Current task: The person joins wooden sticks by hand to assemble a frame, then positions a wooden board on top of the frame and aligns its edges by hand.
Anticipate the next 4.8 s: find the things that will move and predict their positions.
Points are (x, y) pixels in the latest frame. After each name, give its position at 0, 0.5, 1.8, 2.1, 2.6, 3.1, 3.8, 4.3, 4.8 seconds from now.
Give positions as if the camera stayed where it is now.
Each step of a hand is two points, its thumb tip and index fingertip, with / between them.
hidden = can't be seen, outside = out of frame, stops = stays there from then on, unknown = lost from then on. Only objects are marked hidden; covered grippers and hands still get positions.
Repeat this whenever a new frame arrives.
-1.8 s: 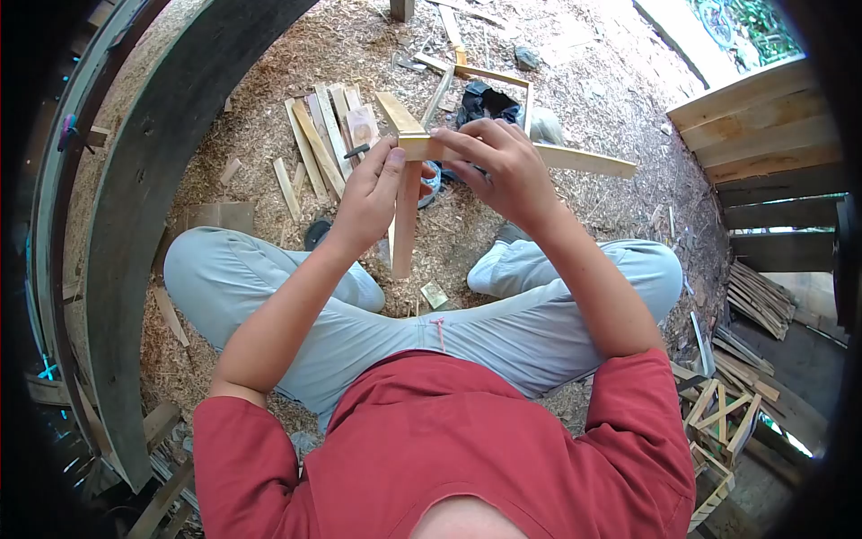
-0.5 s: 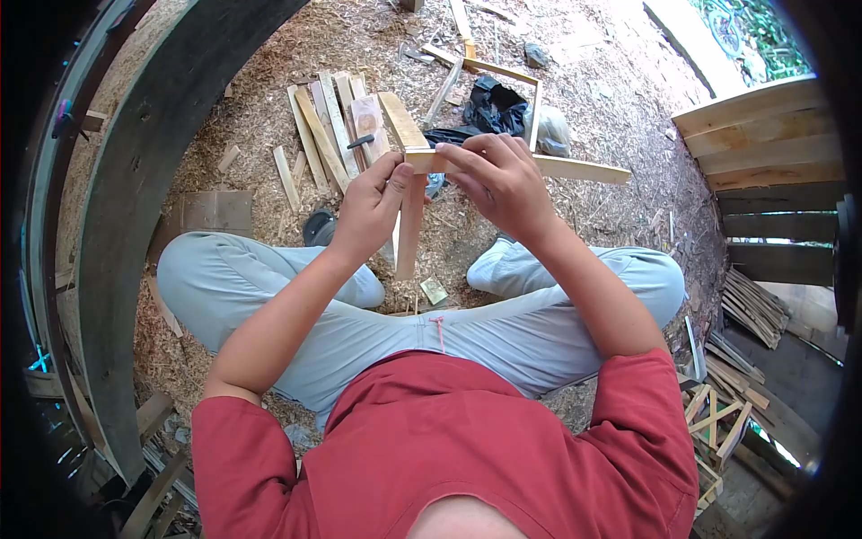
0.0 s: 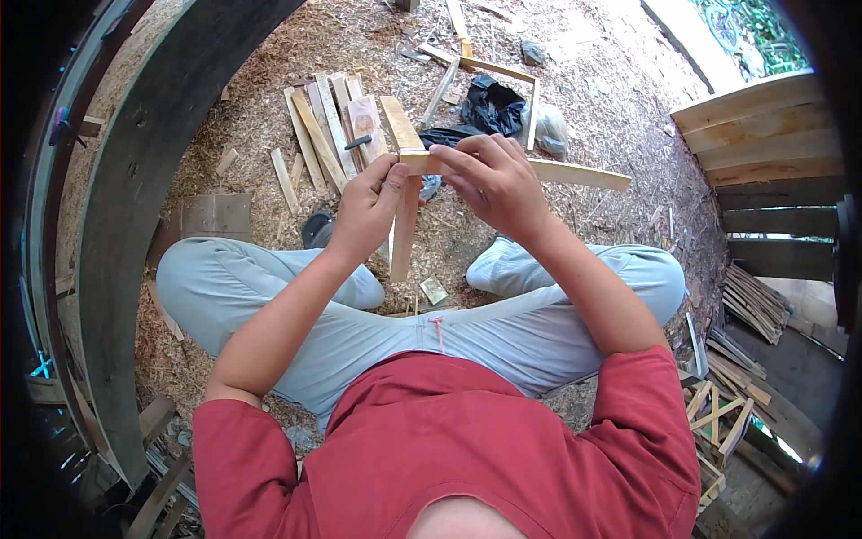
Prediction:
U-shaped wooden stick frame: (408, 197) (409, 209) (398, 213) (397, 229) (420, 138) (419, 142) (420, 140) (403, 230) (411, 232)
long thin wooden slat: (539, 170) (547, 184) (539, 191) (545, 200) (552, 217) (550, 222) (485, 197) (540, 204) (571, 211)
left hand: (404, 166)/(416, 169) (413, 158)/(426, 167) (404, 148)/(419, 157) (416, 154)/(421, 169) (435, 186)/(425, 191) (435, 197)/(411, 202) (430, 188)/(420, 196) (403, 166)/(410, 177) (419, 153)/(433, 161)
right hand: (451, 180)/(437, 150) (451, 178)/(437, 140) (456, 180)/(442, 158) (454, 177)/(446, 154) (451, 190)/(449, 169) (447, 199)/(444, 176) (449, 200)/(449, 156) (446, 183)/(443, 160) (459, 184)/(466, 162)

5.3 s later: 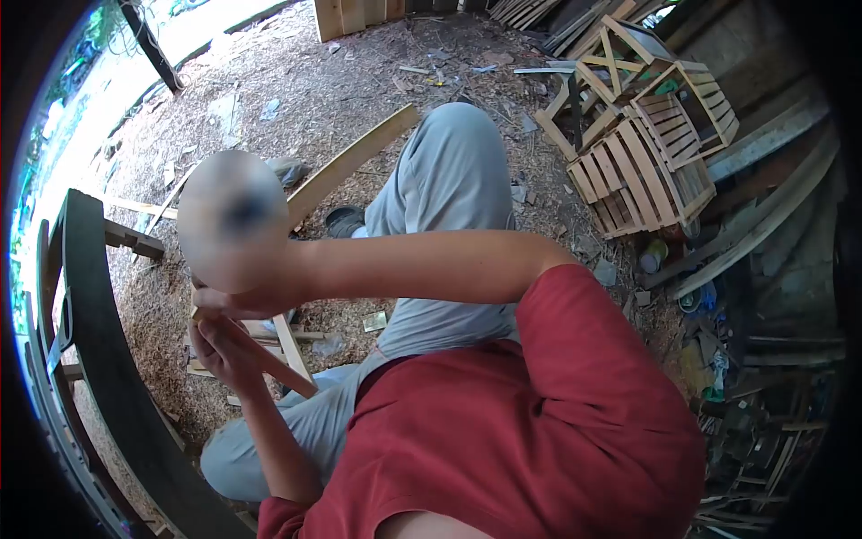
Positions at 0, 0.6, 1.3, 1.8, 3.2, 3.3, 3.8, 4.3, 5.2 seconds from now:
U-shaped wooden stick frame: (263, 357) (292, 318) (301, 319) (312, 321) (264, 239) (261, 232) (255, 239) (257, 240) (244, 340)
long thin wooden slat: (323, 182) (360, 182) (368, 209) (377, 216) (354, 207) (346, 209) (338, 213) (340, 216) (240, 244)
left hand: (200, 324)/(209, 309) (241, 262)/(256, 260) (268, 252)/(281, 252) (284, 251)/(297, 255) (280, 251)/(289, 250) (280, 257)/(287, 255) (281, 269)/(281, 266) (276, 265)/(284, 265) (204, 317)/(218, 313)
right hand: (223, 311)/(221, 301) (266, 250)/(265, 248) (289, 248)/(277, 245) (309, 248)/(294, 247) (290, 240)/(287, 230) (288, 244)/(284, 233) (289, 255)/(273, 246) (291, 256)/(276, 250) (265, 275)/(254, 270)

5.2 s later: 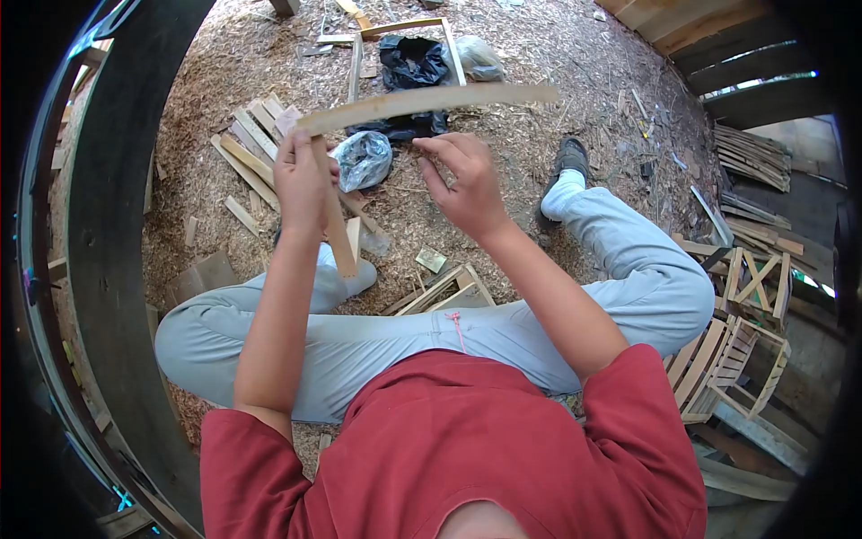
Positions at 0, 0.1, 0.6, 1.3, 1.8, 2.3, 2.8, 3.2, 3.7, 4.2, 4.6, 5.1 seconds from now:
U-shaped wooden stick frame: (327, 195) (311, 198) (303, 199) (304, 194) (310, 127) (351, 133) (362, 129) (283, 197) (284, 188) (340, 86) (368, 79) (368, 78)
long thin wooden slat: (424, 98) (395, 87) (364, 87) (369, 101) (414, 120) (447, 173) (442, 188) (361, 108) (356, 101) (402, 104) (435, 111) (427, 104)
small metal nail: hidden hidden hidden hidden (366, 169) (377, 171) (385, 173) hidden hidden hidden hidden hidden
left hand: (304, 130)/(323, 139) (276, 131)/(297, 135) (265, 142)/(287, 144) (276, 144)/(296, 147) (319, 151)/(336, 148) (371, 191)/(377, 187) (380, 192)/(385, 191) (242, 143)/(265, 143) (245, 140)/(264, 138) (348, 97)/(357, 111) (381, 98)/(382, 108) (382, 98)/(385, 107)
right hand: (427, 162)/(423, 147) (416, 161)/(413, 147) (358, 161)/(359, 158) (362, 159)/(364, 153) (375, 180)/(385, 174) (388, 194)/(398, 187) (391, 195)/(400, 187) (368, 191)/(375, 183) (340, 190)/(341, 181) (423, 66)/(422, 68) (415, 68)/(418, 67) (416, 76)/(420, 73)

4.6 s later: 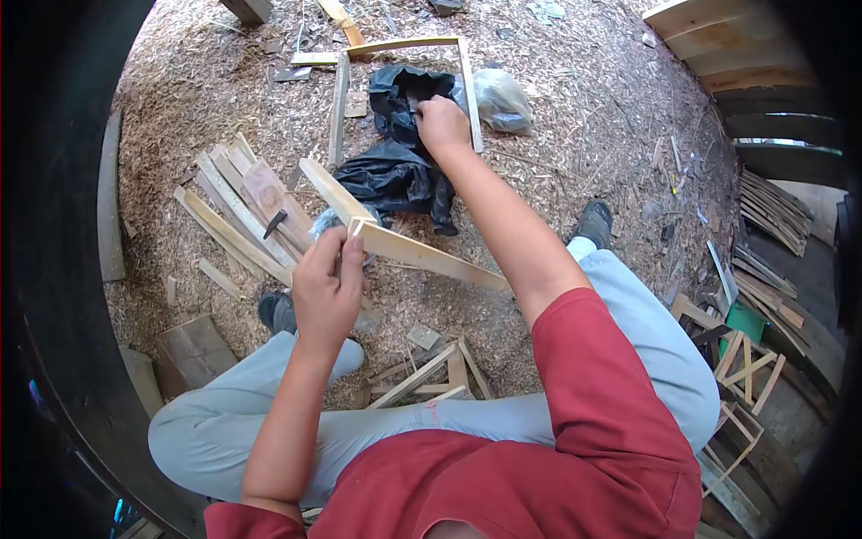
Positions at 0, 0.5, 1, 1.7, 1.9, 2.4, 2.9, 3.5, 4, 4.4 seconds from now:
U-shaped wooden stick frame: (338, 197) (338, 190) (320, 225) (500, 380) (503, 362) (417, 403) (452, 339) (442, 326) (433, 319) (426, 308)
long thin wooden slat: (434, 259) (424, 243) (433, 290) (543, 428) (568, 431) (546, 392) (545, 398) (540, 390) (530, 387) (525, 384)
left hand: (357, 238)/(360, 244) (358, 237)/(365, 241) (344, 276)/(355, 276) (501, 403)/(493, 406) (497, 381)/(497, 385) (447, 348)/(453, 354) (439, 359)/(446, 366) (439, 344)/(445, 355) (436, 343)/(441, 355) (436, 337)/(438, 348)
right hand: (416, 114)/(420, 111) (417, 120)/(422, 117) (418, 112)/(424, 112) (570, 407)/(572, 398) (566, 386)/(569, 379) (491, 350)/(504, 345) (480, 360)/(491, 356) (463, 365)/(471, 364) (455, 360)/(462, 363) (448, 353)/(453, 353)

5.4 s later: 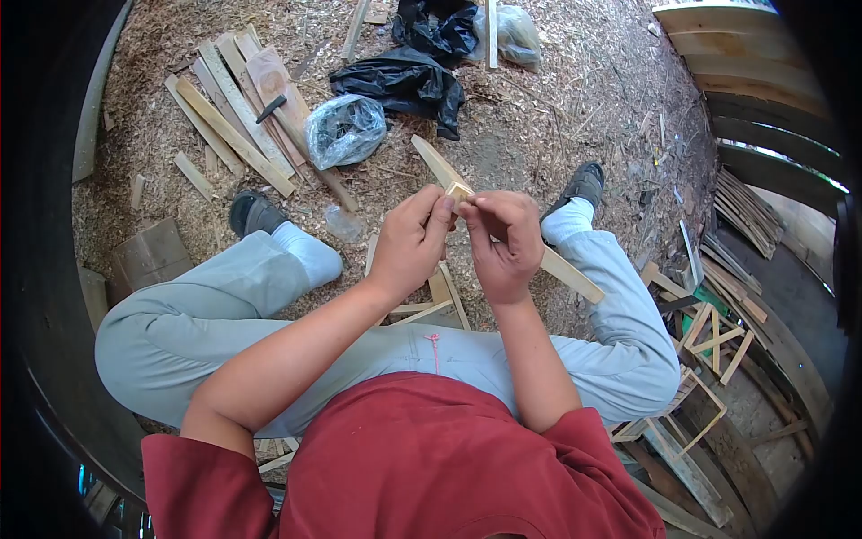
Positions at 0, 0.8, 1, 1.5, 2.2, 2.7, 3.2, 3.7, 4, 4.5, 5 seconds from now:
U-shaped wooden stick frame: (439, 166) (438, 164) (437, 163) (435, 163) (427, 161) stops
long thin wooden slat: (545, 259) (546, 258) (546, 257) (544, 258) (540, 277) (543, 250) (546, 254) (541, 252) (539, 247) (543, 241) (544, 241)
left hand: (451, 202)/(447, 220) (450, 201)/(447, 216) (449, 201)/(449, 215) (449, 207)/(446, 213) (446, 199)/(447, 206) (444, 200)/(449, 203) (446, 207)/(450, 207) (435, 195)/(439, 205) (430, 186)/(437, 199) stops
right hand: (466, 210)/(479, 203) (462, 210)/(472, 203) (462, 210)/(472, 202) (463, 206)/(473, 200) (472, 208)/(485, 203) (474, 201)/(483, 193) (471, 203)/(482, 195) (474, 199)/(476, 190) (476, 203)/(474, 188) stops

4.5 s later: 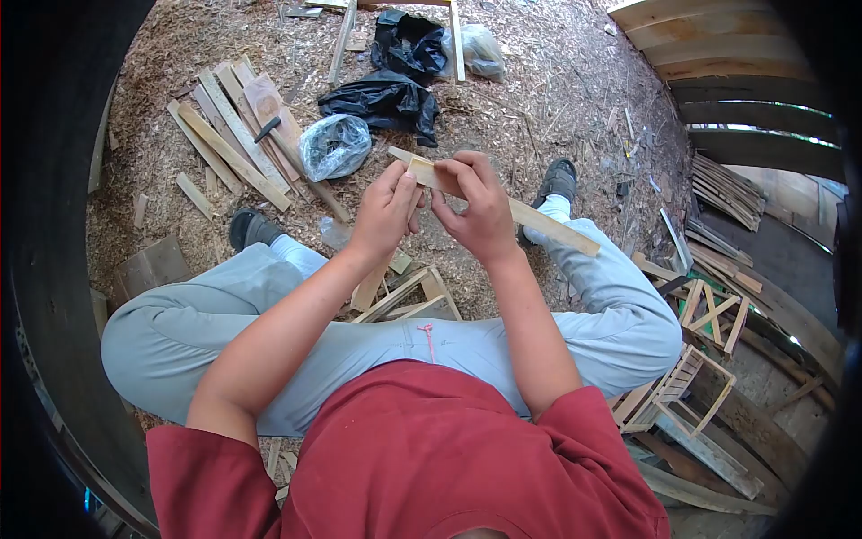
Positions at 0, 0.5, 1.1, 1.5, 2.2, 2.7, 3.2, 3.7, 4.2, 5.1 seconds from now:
U-shaped wooden stick frame: (403, 156) (404, 157) (403, 156) (399, 154) (400, 155) (396, 153) (366, 258) (358, 266) (353, 270) (351, 267)
long thin wooden slat: (516, 210) (517, 210) (515, 208) (512, 211) (514, 208) (517, 208) (507, 218) (493, 218) (483, 212) (483, 209)
left hand: (411, 174)/(423, 185) (413, 172)/(422, 185) (417, 174)/(426, 187) (419, 171)/(426, 184) (423, 173)/(427, 184) (416, 167)/(425, 176) (399, 167)/(409, 177) (390, 168)/(400, 179) (379, 165)/(390, 178) (377, 166)/(389, 178)
right hand: (440, 192)/(444, 165) (442, 190)/(447, 165) (436, 188)/(443, 162) (438, 186)/(443, 161) (439, 188)/(445, 161) (443, 176)/(443, 155) (427, 162)/(428, 156) (410, 170)/(410, 162) (392, 170)/(392, 162) (389, 170)/(390, 162)

